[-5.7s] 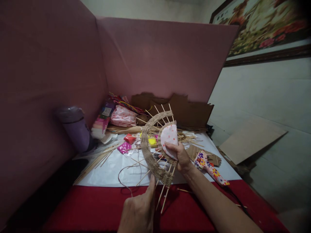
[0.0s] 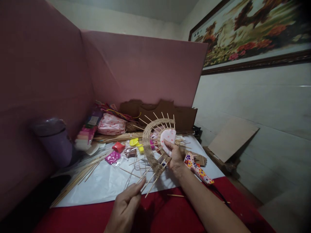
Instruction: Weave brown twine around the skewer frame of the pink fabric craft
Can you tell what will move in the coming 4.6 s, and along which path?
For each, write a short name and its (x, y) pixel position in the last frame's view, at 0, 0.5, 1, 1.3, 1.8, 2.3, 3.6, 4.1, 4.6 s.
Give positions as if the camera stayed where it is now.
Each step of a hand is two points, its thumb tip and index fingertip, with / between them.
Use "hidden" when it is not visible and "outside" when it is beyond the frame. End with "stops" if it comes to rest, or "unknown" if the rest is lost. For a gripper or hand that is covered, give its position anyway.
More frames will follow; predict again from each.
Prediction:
brown twine: (129, 179) (127, 183) (124, 189) (123, 194) (124, 191) (125, 191) (121, 197) stops
left hand: (141, 194)/(145, 179) (143, 199)/(151, 181) (147, 199)/(154, 178) (149, 199)/(154, 178) (143, 202)/(153, 182) (144, 207)/(152, 182) (156, 205)/(161, 191) (159, 204)/(164, 197) (159, 195)/(154, 179)

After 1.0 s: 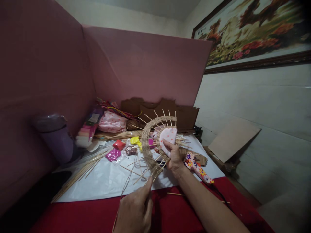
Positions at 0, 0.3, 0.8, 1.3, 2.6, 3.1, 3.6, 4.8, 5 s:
brown twine: (124, 186) (123, 191) (124, 188) (125, 188) (121, 193) (121, 194) (121, 194) (137, 162) (137, 160)
left hand: (147, 196)/(154, 176) (148, 196)/(154, 175) (143, 199)/(153, 180) (144, 204)/(153, 180) (156, 202)/(161, 189) (158, 201)/(164, 194) (159, 193)/(154, 177) (149, 172)/(148, 177) (145, 171)/(146, 175)

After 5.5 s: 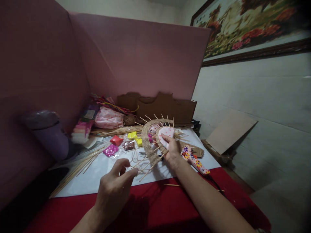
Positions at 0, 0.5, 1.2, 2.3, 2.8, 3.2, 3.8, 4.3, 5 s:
semicircular skewer frame with pink fabric: (157, 139) (158, 139) (158, 140) (152, 140) (151, 142) (152, 142) (151, 142) (150, 143) (139, 140)
brown twine: (135, 161) (135, 164) (136, 165) (132, 202) (126, 214) (126, 214) (125, 212) (125, 213) (123, 208)
left hand: (131, 173)/(137, 172) (133, 180)/(139, 177) (144, 179)/(143, 178) (152, 171)/(151, 172) (151, 170)/(151, 170) (152, 172)/(150, 174) (152, 173)/(150, 178) (151, 172)/(150, 176) (136, 155)/(131, 160)

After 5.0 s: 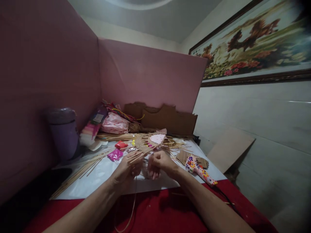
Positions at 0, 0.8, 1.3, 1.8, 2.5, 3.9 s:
left hand: (147, 156)/(140, 161) (149, 159)/(146, 160) (150, 164)/(147, 163) (149, 163)/(147, 162) (150, 162)/(148, 163) (149, 161)/(149, 159)
right hand: (150, 154)/(148, 168) (147, 161)/(147, 159) (144, 162)/(145, 165) (147, 167)/(147, 169) (146, 161)/(147, 165) (173, 171)/(176, 176)

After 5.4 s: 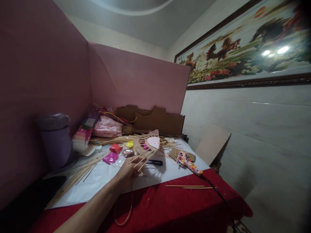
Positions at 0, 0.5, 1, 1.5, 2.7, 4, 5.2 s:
brown twine: (131, 208) (131, 207) (131, 205) (133, 195) (134, 188) (134, 188) (134, 186)
left hand: (147, 164)/(146, 164) (149, 164)/(147, 164) (149, 163)/(148, 165) (147, 160)/(146, 162) (149, 158)/(150, 163) (150, 157)/(151, 162) (151, 157)/(151, 161)

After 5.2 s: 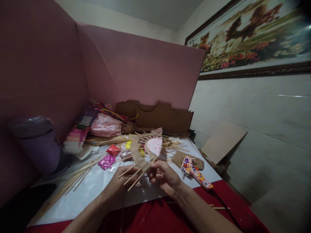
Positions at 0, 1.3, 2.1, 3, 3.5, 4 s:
semicircular skewer frame with pink fabric: (147, 150) (146, 150) (143, 156) (139, 154) (140, 151) (141, 151)
brown twine: (122, 217) (121, 218) outside (116, 227) (116, 224) (117, 223)
left hand: (147, 174)/(147, 178) (146, 174)/(149, 179) (140, 182)/(145, 179) (132, 171)/(132, 171) (133, 166)/(130, 173) (135, 167)/(128, 175)
right hand: (152, 166)/(151, 168) (151, 166)/(151, 169) (149, 170)/(151, 169) (140, 164)/(142, 165) (143, 162)/(142, 166) (143, 163)/(142, 166)

